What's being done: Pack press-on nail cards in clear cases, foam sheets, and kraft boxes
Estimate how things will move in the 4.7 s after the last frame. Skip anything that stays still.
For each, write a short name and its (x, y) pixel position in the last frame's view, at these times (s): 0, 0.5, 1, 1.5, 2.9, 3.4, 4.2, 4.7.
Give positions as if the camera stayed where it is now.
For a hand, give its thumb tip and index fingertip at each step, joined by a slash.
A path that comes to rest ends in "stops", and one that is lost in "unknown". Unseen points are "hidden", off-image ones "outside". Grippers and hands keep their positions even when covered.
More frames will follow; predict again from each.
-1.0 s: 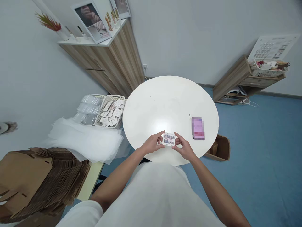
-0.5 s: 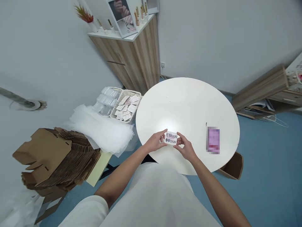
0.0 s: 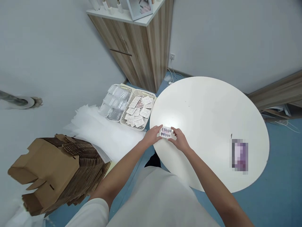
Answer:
white card of purple press-on nails: (166, 132) (162, 130) (162, 130) (161, 127) stops
clear hinged plastic case: hidden hidden hidden hidden hidden hidden (105, 114) (110, 137)
left hand: (162, 138)/(163, 126) (157, 133)/(160, 124) (158, 136)/(158, 126) (157, 136)/(156, 125) (135, 155)/(134, 149) (108, 148)/(107, 141) (103, 115)/(101, 110) (107, 139)/(109, 135)
right hand: (169, 139)/(171, 128) (164, 135)/(166, 126) (164, 136)/(168, 128) (162, 135)/(167, 128) (154, 148)/(154, 144) (123, 139)/(125, 134) (104, 120)/(108, 113) (111, 140)/(117, 132)

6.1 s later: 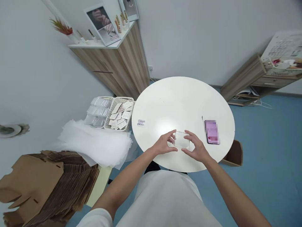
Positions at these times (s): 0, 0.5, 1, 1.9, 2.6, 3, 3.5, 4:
clear hinged plastic case: (182, 140) (178, 138) (183, 141) (191, 144) (190, 142) (188, 145) (190, 142) (187, 141)
left hand: (177, 151)/(176, 130) (175, 148)/(175, 129) (182, 152)/(180, 130) (191, 156)/(187, 134) (183, 147)/(180, 130) (182, 147)/(181, 142) (183, 150)/(182, 144) (181, 149)/(180, 144)
right hand: (183, 150)/(183, 138) (180, 147)/(180, 136) (186, 151)/(186, 139) (191, 153)/(193, 142) (190, 151)/(193, 141) (193, 148)/(193, 139) (199, 129)/(191, 132) (196, 150)/(194, 144)

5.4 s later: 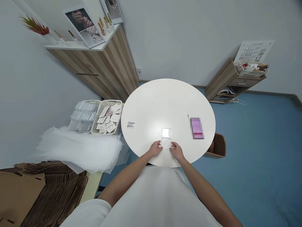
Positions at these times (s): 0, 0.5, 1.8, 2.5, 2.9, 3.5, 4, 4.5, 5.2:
white card of purple press-on nails: (131, 125) (131, 125) (131, 125) (127, 123) (128, 124) (128, 124) (140, 131) (165, 145) (167, 139)
left hand: (162, 148)/(162, 142) (163, 148)/(164, 143) (144, 151)/(144, 147) (126, 130)/(129, 124) (127, 130)/(131, 123) (127, 130)/(130, 122) (139, 136)/(142, 127) (161, 151)/(164, 140) (162, 144)/(165, 135)
right hand: (172, 148)/(172, 143) (171, 148)/(171, 143) (164, 148)/(162, 147) (137, 131)/(137, 125) (136, 130)/(136, 122) (135, 129)/(136, 123) (148, 138)/(148, 127) (170, 152)/(169, 141) (171, 145)/(170, 136)

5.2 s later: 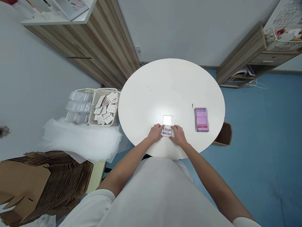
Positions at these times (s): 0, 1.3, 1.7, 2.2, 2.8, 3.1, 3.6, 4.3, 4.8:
white card of purple press-on nails: (167, 132) (167, 131) (166, 132) (166, 134) (169, 138) (168, 138) (169, 136) stops
clear hinged plastic case: (167, 126) (167, 127) (167, 127) (167, 129) (170, 133) (169, 132) (169, 135) stops
left hand: (162, 136)/(165, 127) (163, 136)/(161, 129) (161, 135)/(164, 133) (161, 134)/(161, 130) (164, 136)/(164, 132) (162, 135)/(162, 132) (163, 133)/(164, 131) (164, 137)/(164, 135) (163, 137)/(162, 133)
right hand: (171, 137)/(171, 128) (173, 134)/(173, 127) (174, 134)/(172, 128) (173, 135)/(172, 130) (179, 126)/(175, 126) (177, 126)/(175, 123) (176, 133)/(174, 128) (175, 137)/(177, 133) (172, 137)/(175, 134)

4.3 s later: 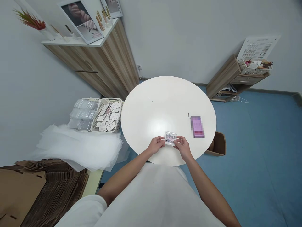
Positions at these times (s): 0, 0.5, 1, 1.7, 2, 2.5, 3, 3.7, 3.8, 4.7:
white card of purple press-on nails: (170, 139) (168, 139) (168, 136) (143, 133) (131, 127) (128, 121) stops
clear hinged plastic case: (170, 139) (168, 139) (168, 136) (143, 133) (131, 127) (128, 121) stops
left hand: (166, 141)/(165, 140) (164, 142)/(162, 139) (163, 140)/(161, 135) (140, 139)/(138, 134) (128, 131)/(127, 127) (127, 127)/(126, 122) (128, 128)/(126, 123) (126, 139)/(125, 133) (124, 145)/(123, 140) (95, 155)/(93, 150)
right hand: (175, 141)/(177, 138) (173, 141)/(175, 139) (173, 139)/(173, 136) (147, 137)/(147, 131) (134, 130)/(136, 125) (131, 124)/(134, 120) (132, 125)/(135, 121) (135, 134)/(137, 129) (133, 138)/(134, 134) (98, 154)/(97, 149)

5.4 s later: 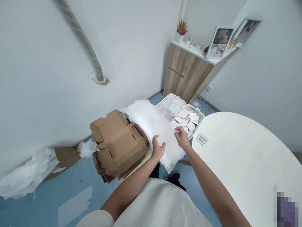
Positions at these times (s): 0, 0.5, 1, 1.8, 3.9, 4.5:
white card of purple press-on nails: (202, 140) (202, 140) (202, 140) (202, 140) (203, 139) (223, 161)
clear hinged plastic case: (202, 140) (202, 140) (202, 140) (202, 140) (203, 139) (223, 161)
white foam sheet: (157, 129) (194, 135) (238, 177) (243, 180) (243, 175) (243, 175)
left hand: (164, 143)/(159, 136) (186, 149)/(178, 139) (222, 170)/(224, 164) (219, 175)/(221, 165) (197, 141)/(197, 137) (214, 159)/(217, 155)
right hand: (177, 133)/(175, 130) (219, 160)/(218, 155) (254, 207)/(248, 199) (248, 211)/(245, 204) (207, 148)/(208, 142) (228, 172)/(228, 164)

